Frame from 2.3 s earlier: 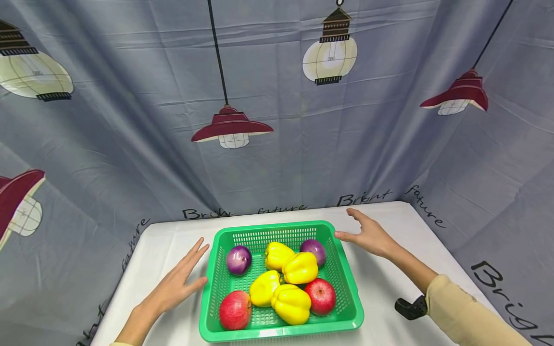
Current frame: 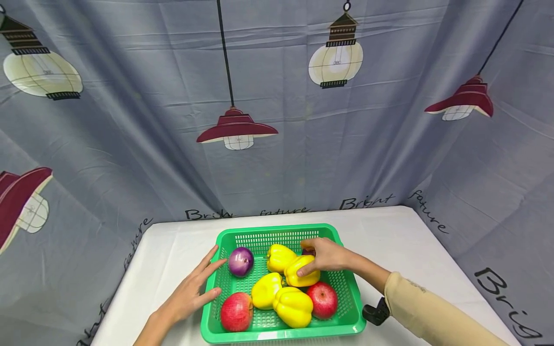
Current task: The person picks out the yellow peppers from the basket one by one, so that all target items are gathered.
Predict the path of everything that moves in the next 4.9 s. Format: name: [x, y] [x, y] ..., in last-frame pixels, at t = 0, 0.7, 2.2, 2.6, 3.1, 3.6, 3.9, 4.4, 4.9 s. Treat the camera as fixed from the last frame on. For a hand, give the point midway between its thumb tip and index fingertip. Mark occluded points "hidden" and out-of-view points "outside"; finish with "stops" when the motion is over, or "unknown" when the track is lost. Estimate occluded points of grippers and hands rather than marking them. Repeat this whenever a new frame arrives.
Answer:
yellow bell pepper: [303, 272] [303, 271] [306, 267] [314, 254] [317, 250] [331, 240] [340, 237] [352, 237] [365, 238]
right hand: [303, 261] [299, 268] [305, 264] [316, 249] [319, 244] [333, 234] [343, 229] [355, 230] [368, 232]

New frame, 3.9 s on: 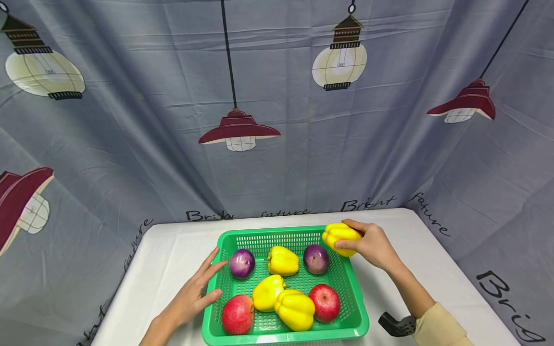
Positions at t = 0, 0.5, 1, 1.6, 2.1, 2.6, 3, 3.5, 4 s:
yellow bell pepper: [342, 239] [354, 240] [367, 241] [369, 250] [364, 254] stops
right hand: [345, 232] [358, 232] [370, 234] [371, 244] [368, 249] [365, 249] [363, 254] [364, 261] [365, 259]

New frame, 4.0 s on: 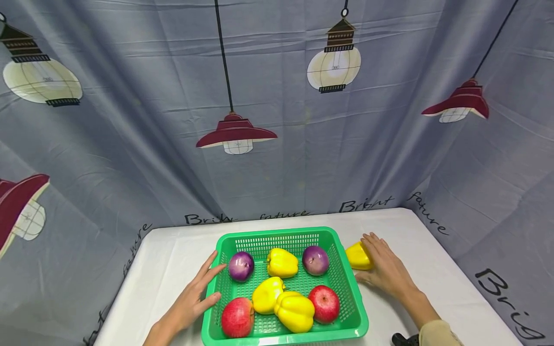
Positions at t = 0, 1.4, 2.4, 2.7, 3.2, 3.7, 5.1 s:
right hand: [363, 259] [353, 257] [319, 288] [313, 296] [307, 296] [298, 298] [299, 303]

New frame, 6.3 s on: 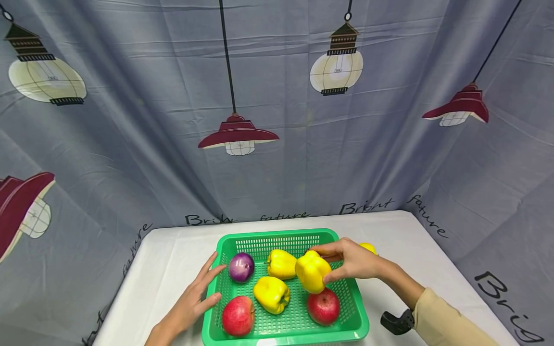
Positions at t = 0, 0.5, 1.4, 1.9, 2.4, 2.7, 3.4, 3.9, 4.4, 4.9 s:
yellow bell pepper: [313, 272] [342, 258] [372, 258] [384, 263] [382, 278] [385, 281] [379, 284] [375, 283] stops
right hand: [321, 267] [353, 253] [388, 257] [401, 263] [398, 277] [401, 280] [394, 281] [390, 282] [389, 287] [385, 288]

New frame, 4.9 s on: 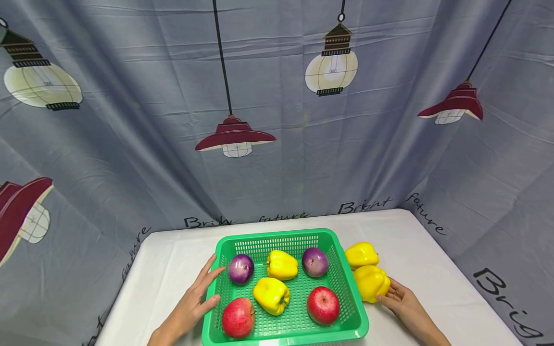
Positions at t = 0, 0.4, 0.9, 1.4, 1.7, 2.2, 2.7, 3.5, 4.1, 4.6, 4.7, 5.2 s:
right hand: [385, 287] [392, 286] [399, 281] [400, 268] [395, 265] [381, 259] [360, 253] [323, 252] [303, 253] [289, 258] [287, 259] [284, 261]

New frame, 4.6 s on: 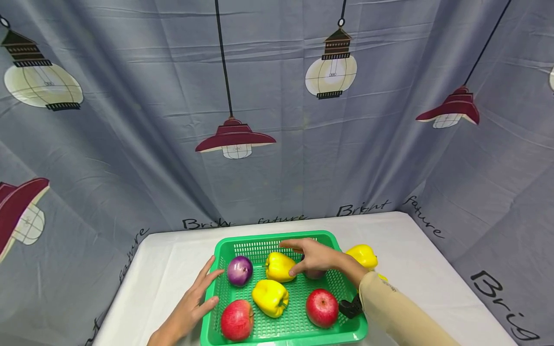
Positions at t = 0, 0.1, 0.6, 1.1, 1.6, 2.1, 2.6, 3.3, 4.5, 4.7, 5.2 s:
yellow bell pepper: [281, 267] [281, 267] [281, 267] [278, 267] [279, 267] [278, 264] [279, 255] [280, 252] [303, 244] [309, 242] [320, 243]
right hand: [288, 260] [286, 261] [283, 263] [280, 269] [279, 268] [279, 264] [281, 254] [284, 250] [310, 240] [316, 239] [328, 239]

